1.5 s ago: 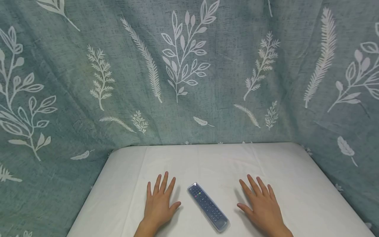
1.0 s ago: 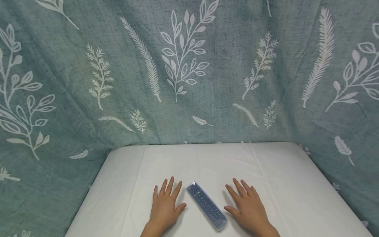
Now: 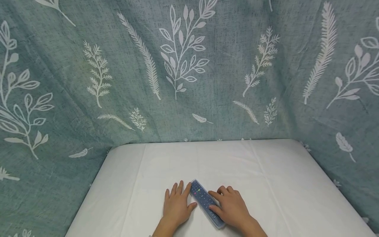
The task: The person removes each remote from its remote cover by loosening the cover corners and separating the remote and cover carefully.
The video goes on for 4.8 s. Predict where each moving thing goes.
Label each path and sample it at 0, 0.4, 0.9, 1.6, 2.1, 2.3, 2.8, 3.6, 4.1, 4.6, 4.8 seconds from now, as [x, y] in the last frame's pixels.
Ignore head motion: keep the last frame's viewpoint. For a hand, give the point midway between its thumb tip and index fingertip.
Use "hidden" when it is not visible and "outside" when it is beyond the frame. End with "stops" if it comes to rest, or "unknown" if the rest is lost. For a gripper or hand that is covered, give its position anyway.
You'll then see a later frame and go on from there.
black remote control: [207, 204] [207, 204] [207, 204] [207, 204] [209, 198] [210, 196] [211, 192] [210, 190] stops
translucent silicone remote cover: [207, 205] [208, 205] [208, 205] [208, 205] [209, 198] [210, 197] [211, 193] [210, 191] stops
right hand: [212, 197] [212, 197] [212, 197] [212, 197] [216, 191] [216, 189] [218, 187] [218, 183] stops

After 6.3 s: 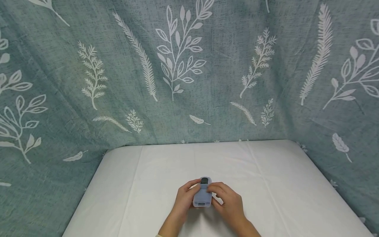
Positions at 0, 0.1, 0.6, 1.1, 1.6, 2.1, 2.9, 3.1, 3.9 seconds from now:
left hand: [204, 180] [204, 180] [203, 178] [201, 175] [206, 179] [205, 174] [209, 171] stops
right hand: [212, 190] [212, 191] [214, 188] [222, 172] [213, 165] [211, 168] [211, 171] stops

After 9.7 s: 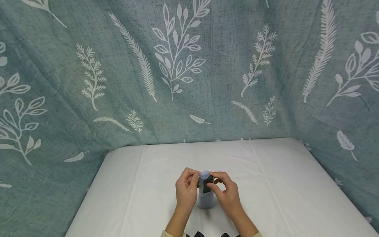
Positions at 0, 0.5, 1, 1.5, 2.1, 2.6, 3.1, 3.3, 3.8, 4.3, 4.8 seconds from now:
left hand: [204, 172] [202, 170] [202, 170] [202, 172] [201, 172] [204, 179] [204, 180] stops

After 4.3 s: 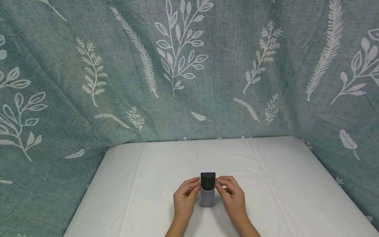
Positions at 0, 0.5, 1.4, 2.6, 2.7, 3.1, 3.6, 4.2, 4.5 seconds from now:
left hand: [205, 182] [205, 180] [204, 189] [203, 193] stops
right hand: [218, 180] [219, 180] [219, 187] [219, 190] stops

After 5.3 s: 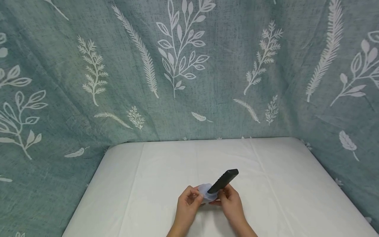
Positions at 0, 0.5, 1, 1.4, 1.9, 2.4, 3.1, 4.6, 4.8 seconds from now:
black remote control: [219, 186] [220, 187] [220, 186] [214, 181] [212, 181] [214, 184] stops
translucent silicone remote cover: [205, 193] [205, 193] [204, 192] [198, 186] [194, 183] [195, 185] [198, 184] [201, 187] [201, 187]
left hand: [207, 193] [208, 184] [208, 189] [203, 185] [199, 183] [202, 186] stops
right hand: [220, 185] [218, 185] [216, 184] [226, 174] [236, 166] [229, 171] [229, 175] stops

